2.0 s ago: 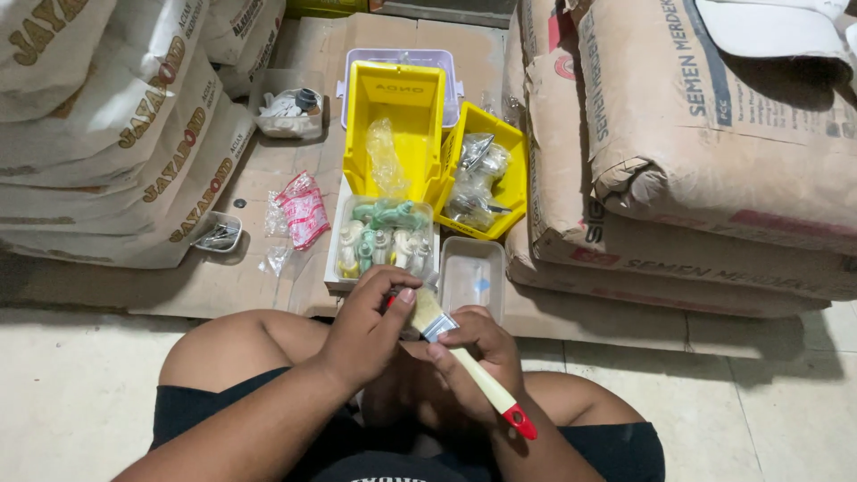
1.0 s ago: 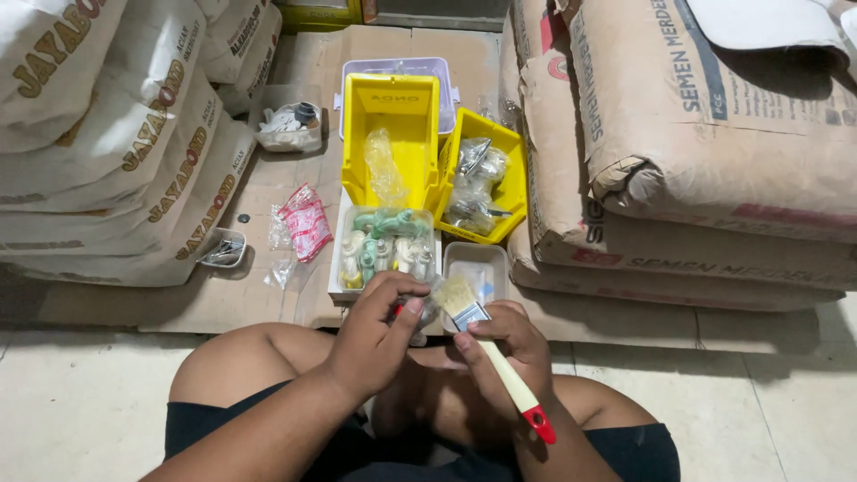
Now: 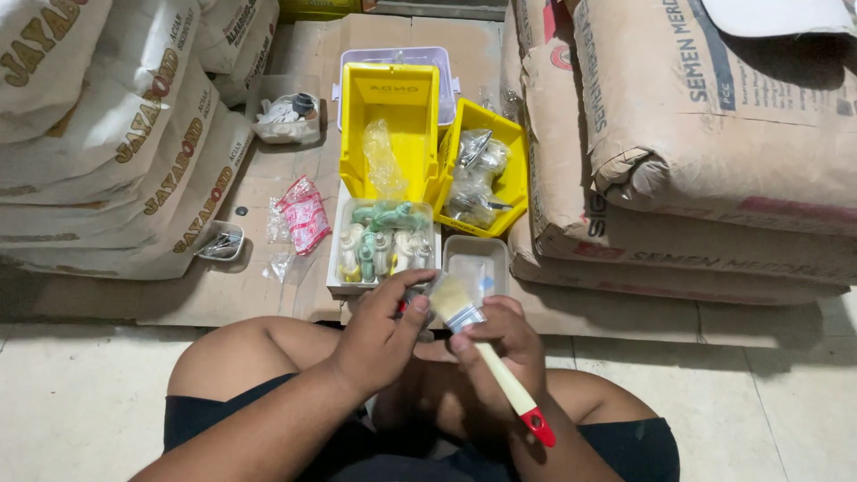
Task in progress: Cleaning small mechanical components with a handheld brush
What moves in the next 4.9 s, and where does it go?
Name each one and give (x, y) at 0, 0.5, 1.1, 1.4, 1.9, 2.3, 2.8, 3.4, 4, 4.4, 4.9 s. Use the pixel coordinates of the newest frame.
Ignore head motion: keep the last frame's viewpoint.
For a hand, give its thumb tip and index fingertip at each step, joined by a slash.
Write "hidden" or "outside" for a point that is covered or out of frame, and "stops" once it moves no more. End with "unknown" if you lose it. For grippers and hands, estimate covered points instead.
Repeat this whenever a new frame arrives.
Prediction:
paintbrush with red-tipped cream handle: (493, 360) (480, 370) (476, 378) (500, 344) (516, 337) (526, 338) (528, 338) (503, 349) (522, 329) (517, 349) (502, 351)
clear plastic tap with red cap: (419, 303) (419, 290) (419, 294) (419, 298) (426, 300) (432, 301) (436, 293) (432, 289) (440, 295) (422, 281) (421, 288)
left hand: (424, 299)/(432, 273) (418, 294)/(427, 268) (418, 298)/(426, 270) (420, 300)/(428, 271) (437, 311)/(440, 276) (428, 314)/(446, 278) (423, 306)/(423, 294) (430, 314)/(437, 307) (432, 306)/(434, 300) (433, 295)/(423, 271) (434, 283)/(430, 268)
right hand: (454, 343)/(465, 337) (443, 350)/(454, 348) (439, 358)/(449, 355) (467, 328)/(474, 326) (486, 317)/(496, 317) (496, 317)/(504, 315) (497, 317)/(507, 315) (473, 325)/(482, 328) (490, 308)/(498, 309) (488, 328)/(495, 324) (470, 334)/(484, 303)

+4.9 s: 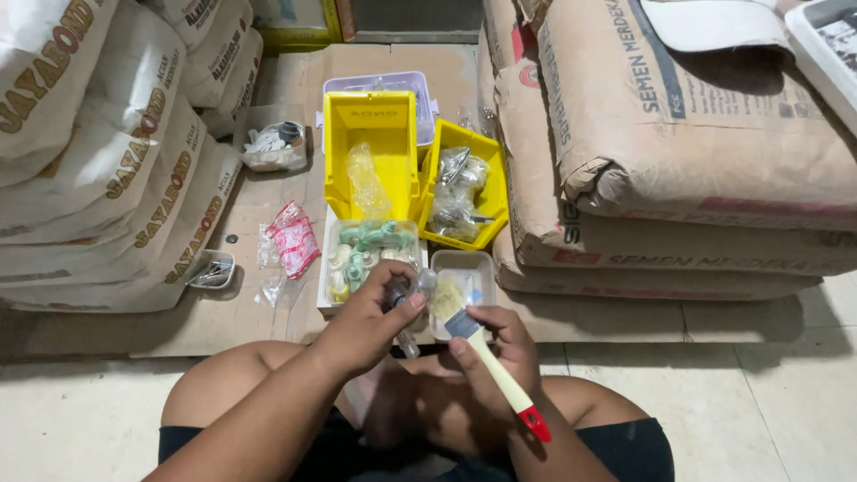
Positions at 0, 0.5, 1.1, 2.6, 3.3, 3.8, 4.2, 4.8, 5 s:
paintbrush with red-tipped cream handle: (487, 359) (469, 378) (472, 368) (490, 357) (475, 372) (499, 351) (480, 369) (481, 292) (470, 292)
clear plastic tap with red cap: (407, 303) (413, 298) (403, 320) (416, 317) (420, 292) (421, 281) (411, 280) (372, 273) (372, 275)
left hand: (419, 297)/(415, 282) (409, 288)/(423, 291) (407, 291)/(415, 301) (409, 290)/(422, 306) (416, 277)/(429, 287) (429, 275)/(443, 267) (412, 276)/(422, 261) (357, 249)/(372, 246) (361, 249)/(375, 249)
right hand: (456, 344)/(468, 313) (438, 360)/(446, 333) (440, 353)/(452, 324) (456, 340)/(471, 313) (447, 354)/(456, 325) (468, 329)/(482, 303) (448, 346)/(458, 323) (460, 288)/(475, 263) (466, 302)/(465, 277)

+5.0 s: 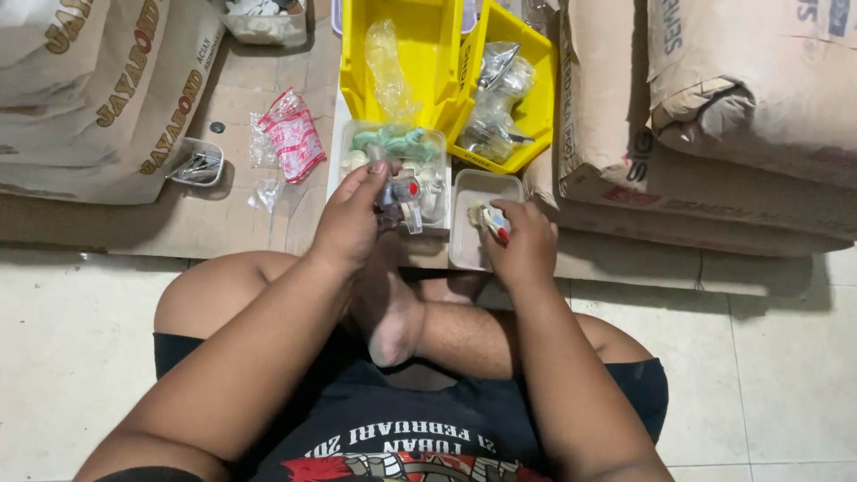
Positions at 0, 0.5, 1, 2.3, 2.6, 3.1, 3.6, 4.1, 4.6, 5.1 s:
paintbrush with red-tipped cream handle: (493, 222) (473, 234) stops
clear plastic tap with red cap: (395, 195) (391, 173) (399, 96) (403, 88) (429, 188) (436, 260) (544, 219) (572, 200) (553, 211) (536, 223)
empty clear plastic bag: (390, 68) (390, 68) (390, 68) (435, 30) (478, 121) (478, 200) (463, 206) (493, 212) (489, 207) (482, 209)
left hand: (385, 164)/(398, 165) (386, 134)/(387, 156) (400, 63)/(404, 86) (426, 92)/(419, 68) (446, 189)/(441, 172) (451, 231)/(445, 240) (455, 250)/(423, 197) (447, 248)/(456, 242) (442, 228)/(447, 225) (449, 228)/(445, 224)
right hand: (487, 233)/(491, 206) (489, 235)/(474, 219) (403, 272)/(411, 248) (452, 225)/(470, 227) (463, 236)/(453, 200) (450, 275)/(447, 257) (557, 231)/(557, 215) (602, 198)/(587, 197) (578, 206)/(565, 201) (558, 215)/(544, 211)

